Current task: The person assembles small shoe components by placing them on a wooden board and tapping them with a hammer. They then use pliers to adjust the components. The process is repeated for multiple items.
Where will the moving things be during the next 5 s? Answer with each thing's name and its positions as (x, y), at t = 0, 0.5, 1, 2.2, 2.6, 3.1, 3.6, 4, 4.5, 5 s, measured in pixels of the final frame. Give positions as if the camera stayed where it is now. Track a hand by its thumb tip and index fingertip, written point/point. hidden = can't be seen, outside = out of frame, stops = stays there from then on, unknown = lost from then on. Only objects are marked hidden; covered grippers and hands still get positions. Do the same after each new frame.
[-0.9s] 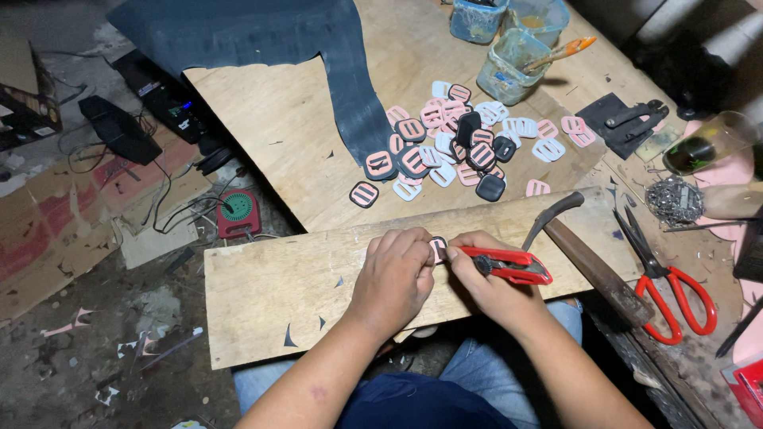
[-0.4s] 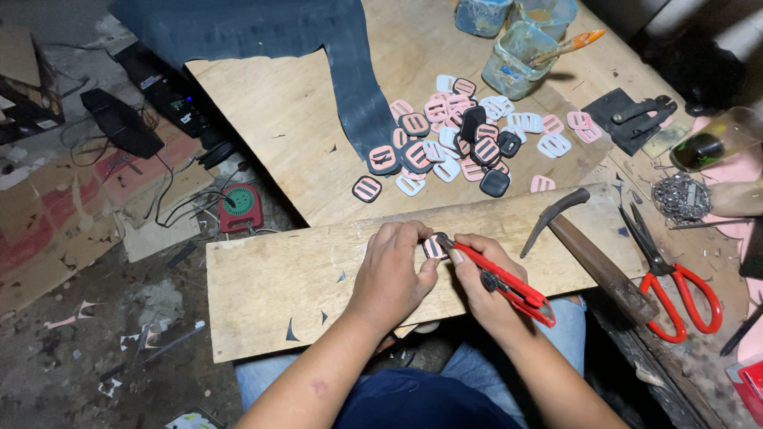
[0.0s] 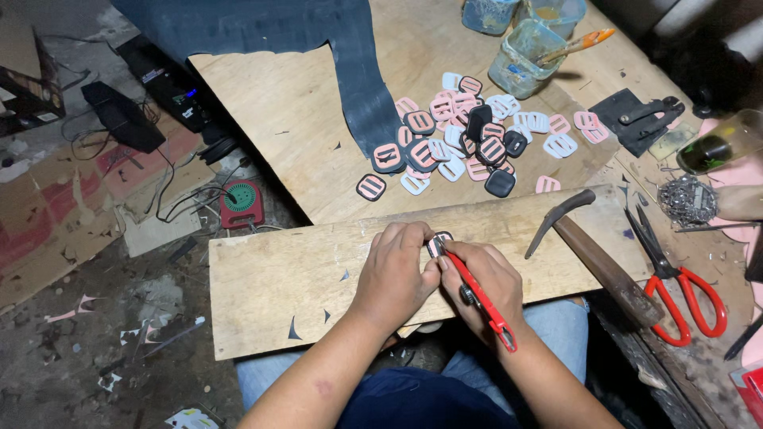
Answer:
red utility knife: (476, 294) (491, 299) (485, 297) (520, 282) (515, 284) (521, 277) (506, 270) (497, 272) (498, 260) (487, 282)
pink and black buckle: (439, 244) (445, 245) (443, 243) (381, 182) stops
pink and black buckle: (500, 182) (500, 182) (500, 182) (500, 182) (503, 186) (442, 240) (438, 244) stops
left hand: (435, 263)/(428, 235) (432, 255)/(430, 233) (431, 239)/(421, 227) (448, 184)/(451, 177) (495, 183)/(510, 175) (424, 245)/(430, 233) (433, 262)/(431, 249) stops
right hand: (443, 261)/(450, 246) (453, 270)/(460, 252) (451, 268)/(459, 249) (484, 257)/(479, 244) (481, 259)/(475, 249) (489, 252)/(483, 241) (467, 250)/(466, 235) (455, 250)/(458, 235) (454, 252)/(454, 245) (448, 260)/(451, 242)

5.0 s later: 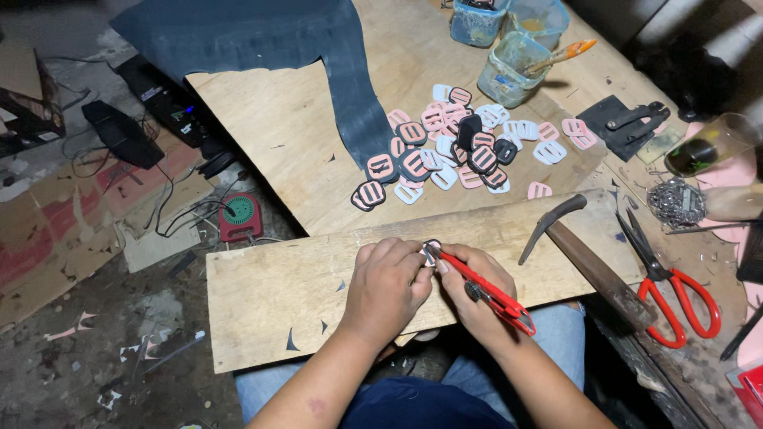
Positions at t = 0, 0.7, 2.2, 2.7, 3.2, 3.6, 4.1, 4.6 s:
red utility knife: (482, 288) (486, 301) (507, 286) (501, 285) (515, 280) (497, 279) (492, 285) (505, 291)
pink and black buckle: (430, 253) (434, 251) hidden (384, 192) stops
pink and black buckle: (483, 158) (483, 158) (483, 158) (456, 200) (427, 244) (434, 254) (434, 254) (441, 256)
left hand: (427, 272)/(424, 258) (423, 266)/(422, 253) (378, 177)/(378, 170) (477, 163)/(493, 148) (426, 239)/(417, 232) (430, 273)/(428, 259) stops
right hand: (442, 267)/(445, 249) (445, 276)/(449, 260) (475, 261)/(465, 243) (469, 263)/(458, 251) (484, 256)/(472, 244) (458, 260)/(455, 244) (452, 262)/(451, 250) (460, 271)/(458, 260)

